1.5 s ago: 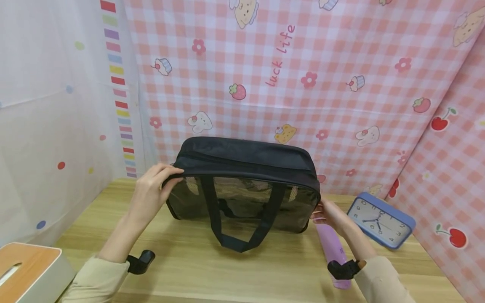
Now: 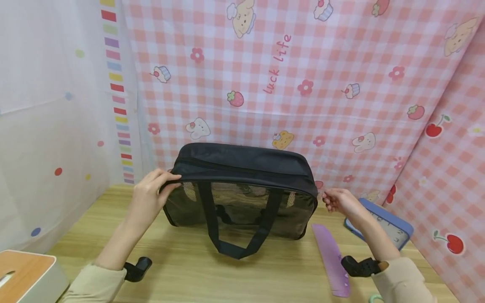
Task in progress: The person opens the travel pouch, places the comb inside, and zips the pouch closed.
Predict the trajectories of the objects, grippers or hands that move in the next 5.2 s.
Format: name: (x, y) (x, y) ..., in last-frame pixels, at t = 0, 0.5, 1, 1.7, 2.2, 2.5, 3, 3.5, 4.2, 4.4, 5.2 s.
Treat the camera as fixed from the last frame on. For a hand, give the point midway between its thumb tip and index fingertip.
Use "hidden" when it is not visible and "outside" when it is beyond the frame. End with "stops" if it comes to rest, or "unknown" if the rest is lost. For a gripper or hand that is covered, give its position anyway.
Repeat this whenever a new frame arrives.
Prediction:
right hand: (318, 192) (318, 187) (316, 180) (309, 172) (302, 167) (298, 165) (278, 159) (263, 156) (231, 154) (218, 154) (185, 155)

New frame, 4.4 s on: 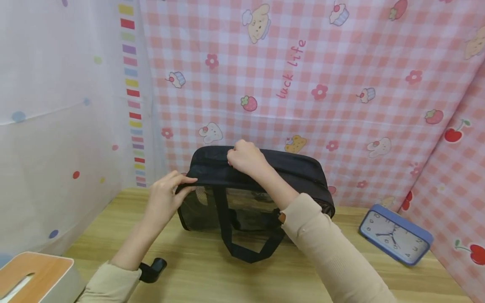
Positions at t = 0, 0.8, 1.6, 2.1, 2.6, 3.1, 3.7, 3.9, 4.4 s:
purple plastic comb: (348, 266) (348, 266) (348, 266) (348, 266) (349, 266) (357, 244) (360, 158) (330, 160) (280, 178)
left hand: (197, 183) (196, 184) (198, 182) (211, 176) (243, 170) stops
right hand: (232, 159) (200, 159) (324, 173) (348, 262) (353, 275) (367, 241) (377, 171) (353, 164) (291, 169)

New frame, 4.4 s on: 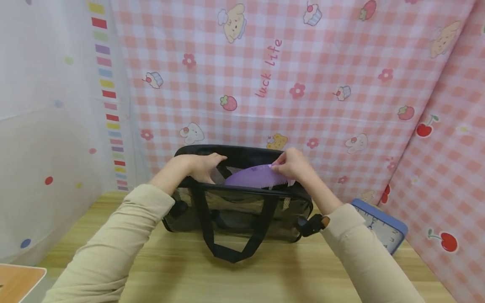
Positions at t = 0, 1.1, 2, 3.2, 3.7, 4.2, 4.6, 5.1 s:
left hand: (225, 170) (193, 168) (167, 188) stops
right hand: (271, 167) (246, 166) (182, 177) (188, 172) (178, 176) (183, 172) (188, 169) (196, 167)

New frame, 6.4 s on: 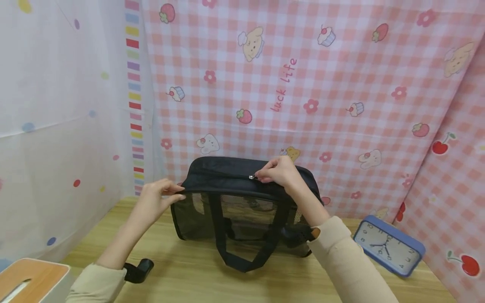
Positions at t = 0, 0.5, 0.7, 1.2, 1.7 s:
right hand: (254, 173) (284, 174) (295, 176) (315, 183) (322, 189)

